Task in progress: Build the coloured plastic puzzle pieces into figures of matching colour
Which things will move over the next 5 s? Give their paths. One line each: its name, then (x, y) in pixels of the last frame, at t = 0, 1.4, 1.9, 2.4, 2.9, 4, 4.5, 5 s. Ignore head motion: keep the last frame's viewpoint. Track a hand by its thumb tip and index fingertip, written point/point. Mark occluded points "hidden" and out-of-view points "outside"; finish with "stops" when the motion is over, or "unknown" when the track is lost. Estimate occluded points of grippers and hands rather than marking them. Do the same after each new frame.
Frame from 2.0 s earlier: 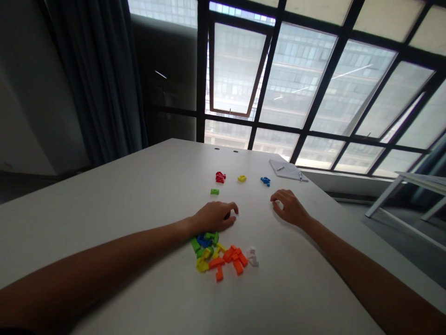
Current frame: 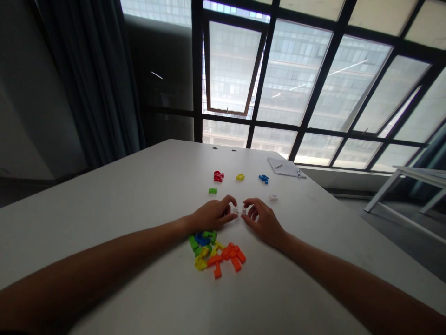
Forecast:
white puzzle piece: (240, 211) (273, 206) (275, 204) stops
small orange puzzle piece: (240, 254) (240, 254) (240, 254) (243, 224) (240, 216) (240, 215) (246, 205) (243, 192)
right hand: (244, 216)/(243, 206) (278, 207)/(275, 206) (260, 217)/(258, 216) (247, 228)/(240, 216) (242, 222)/(241, 210) (242, 222)/(242, 211) (251, 208)/(248, 205) (242, 204)/(247, 189)

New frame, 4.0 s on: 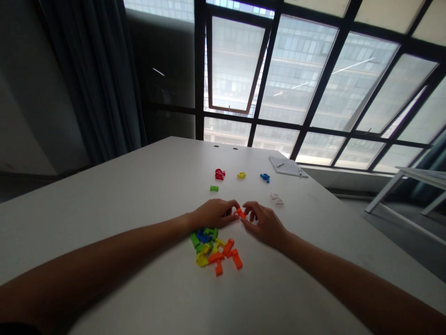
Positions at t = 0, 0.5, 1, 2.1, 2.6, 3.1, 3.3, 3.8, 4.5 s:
small orange puzzle piece: (241, 213) (248, 203) (245, 189) stops
orange bar puzzle piece: (228, 247) (228, 247) (228, 247) (238, 205) (238, 205) (238, 203) (245, 201) (246, 200) (246, 191)
left hand: (237, 217)/(238, 211) (235, 217)/(236, 210) (234, 216)/(235, 210) (236, 214)/(236, 205) (236, 209)/(235, 203) (237, 207)/(235, 202) (235, 207)/(231, 202) (233, 211)/(232, 207) (233, 210)/(232, 207)
right hand: (243, 220)/(244, 210) (252, 206)/(250, 203) (243, 203)/(249, 187) (241, 211)/(241, 208) (243, 208)/(242, 205) (244, 207)/(243, 204) (251, 205)/(249, 198) (251, 201)/(247, 198) (246, 193)/(247, 189)

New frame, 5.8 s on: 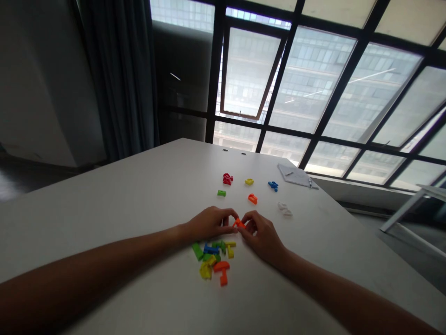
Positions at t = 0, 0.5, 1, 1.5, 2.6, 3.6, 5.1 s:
orange L-shaped puzzle piece: (239, 224) (238, 222) (238, 220) (263, 208) (254, 197) stops
yellow T-shaped puzzle piece: (231, 248) (231, 248) (231, 248) (231, 248) (231, 248) (239, 226) (238, 226)
left hand: (237, 230)/(236, 222) (236, 227)/(236, 219) (237, 228)/(238, 214) (233, 226)/(237, 221) (232, 222)/(234, 216) (236, 226)/(237, 220) (235, 229)/(230, 228)
right hand: (241, 228)/(243, 223) (245, 229)/(244, 223) (245, 227)/(243, 225) (269, 211)/(268, 209) (260, 199)/(255, 197) (242, 225)/(240, 223) (242, 229)/(242, 228)

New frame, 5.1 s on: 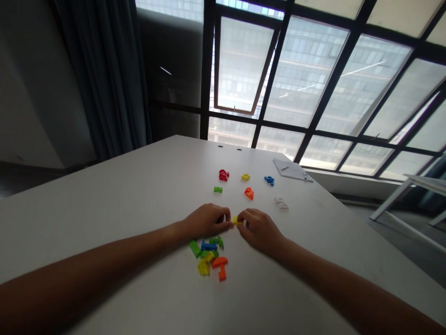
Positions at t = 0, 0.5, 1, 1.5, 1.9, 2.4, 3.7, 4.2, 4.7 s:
yellow T-shaped puzzle piece: (236, 221) (263, 186) (248, 179) stops
green T-shaped puzzle piece: (217, 241) (217, 241) (217, 241) (217, 241) (215, 237) (227, 230) (223, 217) (211, 198) (212, 195)
left hand: (233, 225)/(228, 224) (231, 224)/(229, 223) (230, 225)/(229, 224) (228, 216)/(229, 218) (229, 214)/(229, 216) (216, 217)/(219, 219) (217, 218)/(219, 215) (209, 203)/(205, 204) (209, 206)/(212, 205)
right hand: (240, 224)/(239, 224) (268, 188)/(266, 188) (255, 177)/(252, 175) (229, 242)/(224, 236) (226, 242)/(220, 235) (230, 231)/(224, 228) (234, 222)/(232, 210) (230, 229)/(224, 230) (220, 250)/(213, 246)

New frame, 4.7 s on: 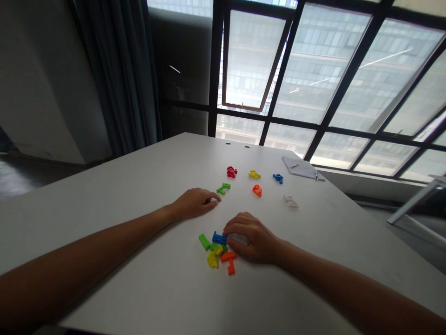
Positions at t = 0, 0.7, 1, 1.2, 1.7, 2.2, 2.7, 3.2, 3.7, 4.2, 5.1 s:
blue puzzle piece: (220, 239) (231, 217) (231, 215) (231, 215) (231, 214) (265, 182) (290, 185) (281, 180) stops
green rectangular puzzle piece: (205, 242) (205, 242) (205, 242) (205, 242) (205, 242) (205, 242) (205, 242) (205, 242) (205, 242) (236, 233) (236, 222)
left hand: (217, 202)/(220, 200) (224, 224)/(230, 210) (224, 221)/(229, 212) (225, 220)/(229, 211) (226, 219)/(229, 211) (225, 220)/(228, 215) (225, 219)/(227, 219) (224, 219)/(227, 219) (223, 218)/(228, 217) (221, 220)/(227, 221) (229, 228)/(231, 221)
right hand: (229, 244)/(222, 240) (237, 215)/(236, 214) (238, 212)/(237, 215) (240, 212)/(237, 215) (238, 217)/(236, 211) (268, 185)/(267, 183) (294, 188)/(293, 185) (298, 180)/(292, 174) (220, 245)/(200, 253) (252, 233)/(237, 239) (241, 226)/(239, 223)

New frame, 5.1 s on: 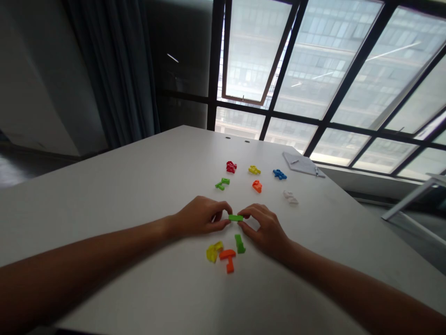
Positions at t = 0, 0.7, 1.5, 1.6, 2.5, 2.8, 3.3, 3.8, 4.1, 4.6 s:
green rectangular puzzle piece: (236, 218) (236, 218) (238, 202) (236, 194) (227, 185) stops
green notched puzzle piece: (240, 244) (240, 244) (240, 244) (240, 244) (240, 244) (239, 234) (240, 223) (240, 222) (239, 221) (233, 201)
left hand: (228, 224)/(231, 217) (228, 222)/(231, 216) (227, 221)/(225, 220) (226, 220)/(225, 220) (226, 222)/(225, 221) (227, 224)/(231, 220) (234, 229)/(234, 223) (233, 227)/(234, 221) (233, 226)/(234, 221) (228, 220)/(219, 221)
right hand: (241, 222)/(239, 219) (244, 223)/(241, 217) (245, 205)/(243, 203) (243, 196)/(241, 196) (250, 233)/(247, 227) (244, 244)/(237, 235) (250, 230)/(245, 217) (250, 229)/(247, 219) (249, 227)/(245, 220) (240, 205)/(237, 202)

